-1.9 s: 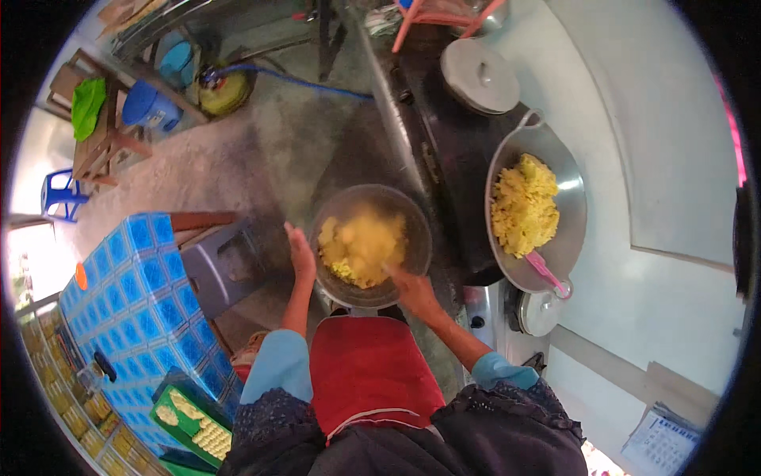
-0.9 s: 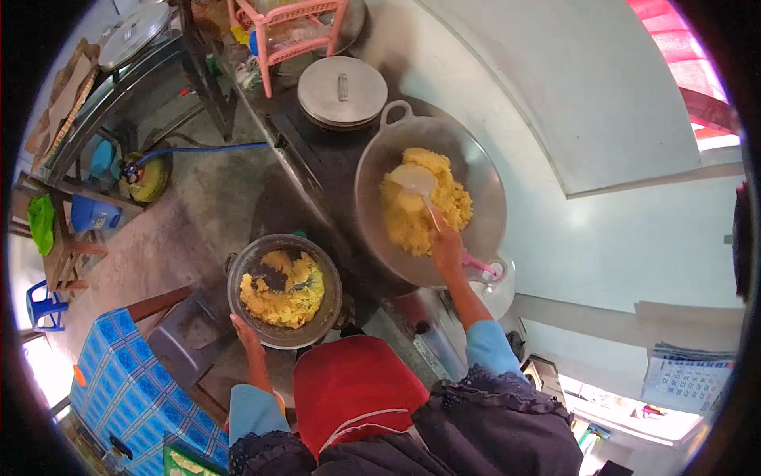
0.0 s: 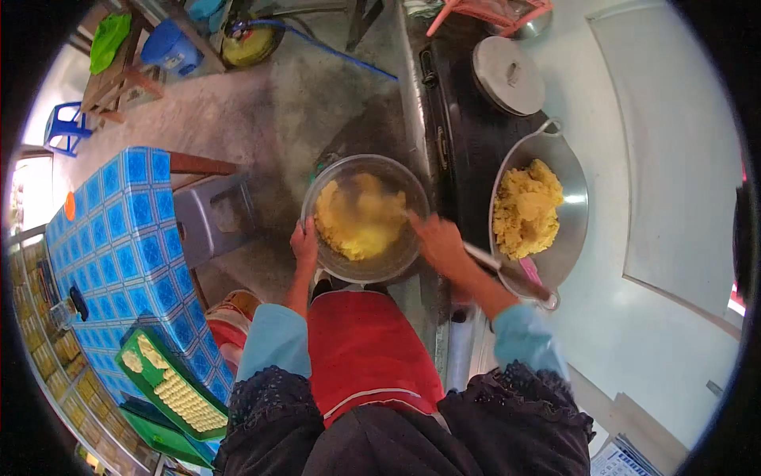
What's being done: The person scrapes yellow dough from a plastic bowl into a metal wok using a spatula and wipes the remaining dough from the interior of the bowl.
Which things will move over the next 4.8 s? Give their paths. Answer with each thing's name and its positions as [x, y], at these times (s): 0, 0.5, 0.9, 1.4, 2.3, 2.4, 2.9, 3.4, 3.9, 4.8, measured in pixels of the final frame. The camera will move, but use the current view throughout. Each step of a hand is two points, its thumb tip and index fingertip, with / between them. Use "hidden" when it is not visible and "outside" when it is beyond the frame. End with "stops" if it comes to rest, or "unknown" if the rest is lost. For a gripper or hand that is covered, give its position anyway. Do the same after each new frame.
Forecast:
long metal spatula with wooden handle: [458, 244] [431, 195] [460, 231] [408, 262] [455, 257] [463, 247] [432, 249] [435, 215] [416, 276] [564, 302]
yellow dough: [359, 219] [350, 221] [358, 224] [350, 225] [356, 222] [358, 223] [348, 225] [349, 226] [358, 228] [344, 215]
left hand: [310, 219]/[304, 218] [312, 219]/[311, 218] [313, 221]/[311, 218] [306, 221]/[309, 219] [307, 220]/[311, 218] [308, 221]/[312, 219] [306, 221]/[311, 221] [307, 221]/[315, 219] [300, 220]/[308, 222] [292, 225]/[297, 226]
right hand: [426, 237]/[416, 214] [392, 201]/[385, 190] [424, 234]/[421, 228] [385, 251]/[378, 248] [433, 253]/[419, 232] [431, 242]/[421, 226] [394, 255]/[382, 240] [393, 232]/[380, 234] [401, 274]/[396, 262] [553, 291]/[554, 277]

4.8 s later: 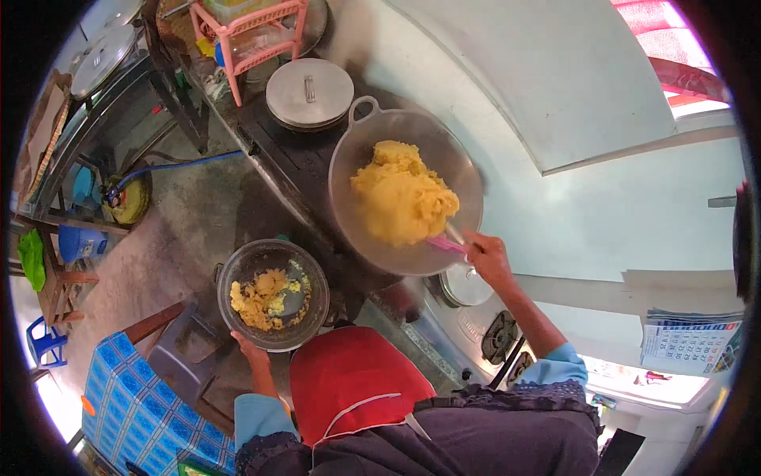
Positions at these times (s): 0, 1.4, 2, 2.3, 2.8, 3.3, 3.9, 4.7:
long metal spatula with wooden handle: [478, 252] [466, 242] [348, 312] [353, 285] [303, 307] [353, 281] [326, 287] [300, 263]
yellow dough: [266, 297] [266, 298] [266, 297] [267, 295] [253, 305] [262, 305] [260, 313] [263, 317]
left hand: [232, 332]/[241, 327] [235, 329]/[243, 330] [241, 322]/[238, 317] [231, 308]/[231, 303] [242, 308]/[241, 304] [234, 309]/[242, 306] [234, 310]/[237, 305] [227, 311]/[233, 305]
right hand: [459, 251]/[452, 237] [461, 213]/[465, 201] [341, 309]/[333, 300] [329, 284]/[329, 280] [284, 309]/[283, 302] [316, 283]/[314, 279] [300, 306]/[291, 297] [284, 299]/[280, 296]

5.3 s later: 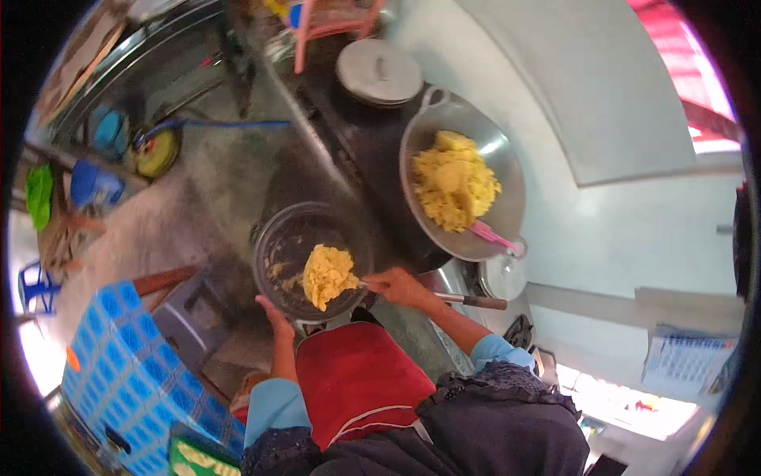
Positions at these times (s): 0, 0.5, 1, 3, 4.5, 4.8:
long metal spatula with wooden handle: [410, 293] [528, 266] [514, 246] [507, 231] [367, 300] [366, 270]
yellow dough: [328, 275] [459, 189] [455, 182] stops
left hand: [256, 297]/[268, 290] [259, 294]/[269, 288] [259, 293]/[270, 297] [262, 295]/[270, 303] [280, 289]/[288, 296] [283, 290]/[291, 297]
right hand: [372, 285]/[366, 277] [507, 235]/[507, 222] [507, 238]/[507, 227] [498, 216]/[501, 202] [358, 297]/[350, 276] [357, 270]/[348, 249]

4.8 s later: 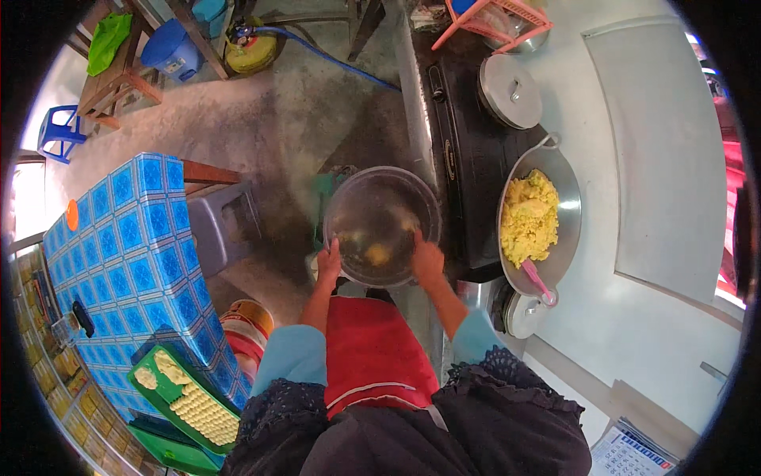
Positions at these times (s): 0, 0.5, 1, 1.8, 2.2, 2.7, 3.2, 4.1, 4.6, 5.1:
long metal spatula with wooden handle: [424, 256] [392, 254] [370, 281] [442, 254] [424, 265] [442, 242] [461, 223] [446, 227] [451, 205] [428, 204]
left hand: [337, 239]/[336, 248] [336, 240]/[338, 251] [327, 229]/[327, 231] stops
right hand: [417, 252]/[417, 230] [388, 246]/[391, 224] [366, 236]/[366, 223] [404, 232]/[403, 222] [378, 252]/[375, 241] [400, 237]/[401, 235] [413, 234]/[414, 229] [398, 241]/[400, 238] [410, 216]/[411, 213] [392, 234]/[394, 231]

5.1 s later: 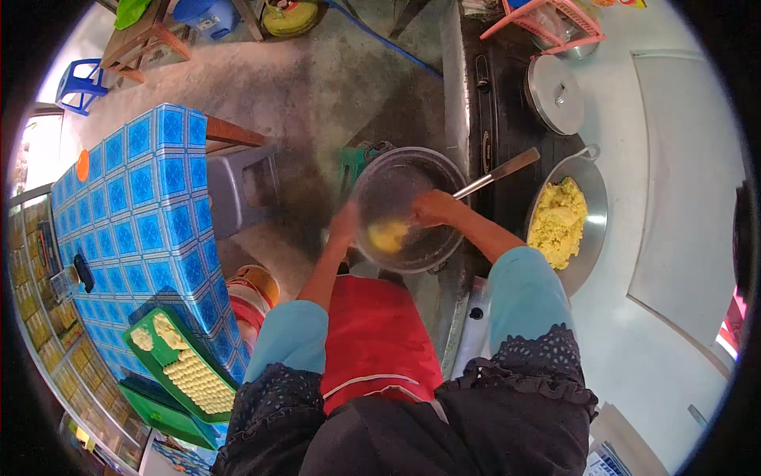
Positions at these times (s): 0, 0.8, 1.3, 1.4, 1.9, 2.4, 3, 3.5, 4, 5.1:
dark plastic bowl: [410, 209] [411, 210] [410, 210] [410, 210] [409, 209] [410, 209] [408, 209] [405, 210] [399, 258] [457, 270]
long metal spatula with wooden handle: [459, 194] [457, 181] [458, 207] [459, 202] [458, 249] [429, 223] [444, 250] [574, 310] [569, 296] [587, 289]
left hand: [352, 201]/[352, 207] [355, 202]/[354, 207] [354, 203]/[352, 206] [353, 203]/[351, 207] [350, 204]/[352, 208] [349, 201]/[352, 209] [349, 203]/[352, 211] [358, 239]/[354, 222] [345, 316]/[329, 292] [407, 348]/[398, 333]
right hand: [418, 218]/[420, 216] [418, 214]/[419, 212] [406, 218]/[413, 215] [408, 219]/[414, 216] [437, 232]/[433, 233] [410, 207]/[410, 204] [420, 236]/[416, 229] [570, 295]/[576, 284] [561, 260]/[565, 252] [583, 269]/[582, 263]

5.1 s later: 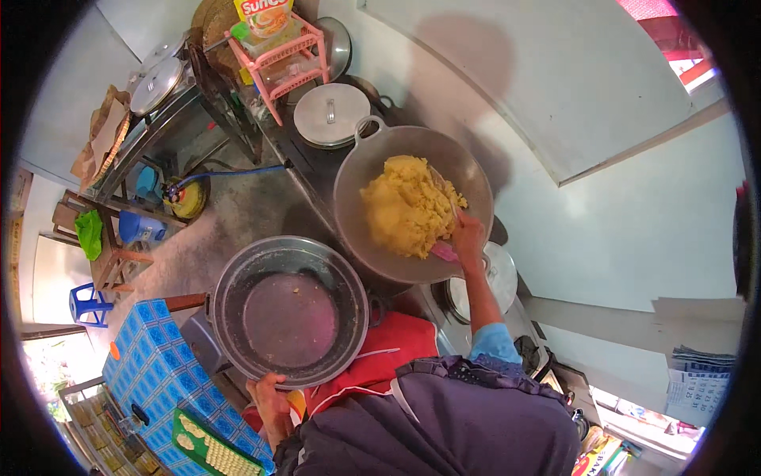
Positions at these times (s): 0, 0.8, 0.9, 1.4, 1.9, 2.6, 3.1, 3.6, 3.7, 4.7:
dark plastic bowl: [290, 312] [290, 311] [286, 315] [272, 323] [264, 333] [262, 330] [259, 335] [259, 334] [261, 334] [267, 334]
pink plastic spatula: [445, 251] [450, 250] [460, 243] [255, 247] [250, 257] [264, 248] [248, 293] [238, 280] [240, 289] [241, 309]
left hand: [276, 379]/[266, 370] [262, 377]/[254, 358] [256, 377]/[251, 358] [223, 353]/[225, 336] [222, 358]/[225, 339] [222, 372]/[220, 346] [227, 377]/[223, 354] [227, 380]/[226, 362] [227, 380]/[225, 362] [232, 376]/[231, 359]
right hand: [457, 217]/[455, 212] [454, 248]/[462, 249] [465, 239]/[472, 241] [258, 261]/[248, 256] [279, 266]/[265, 258] [288, 267]/[288, 257] [265, 282]/[251, 278] [256, 290]/[240, 286] [249, 286]/[234, 280] [231, 356]/[227, 347]

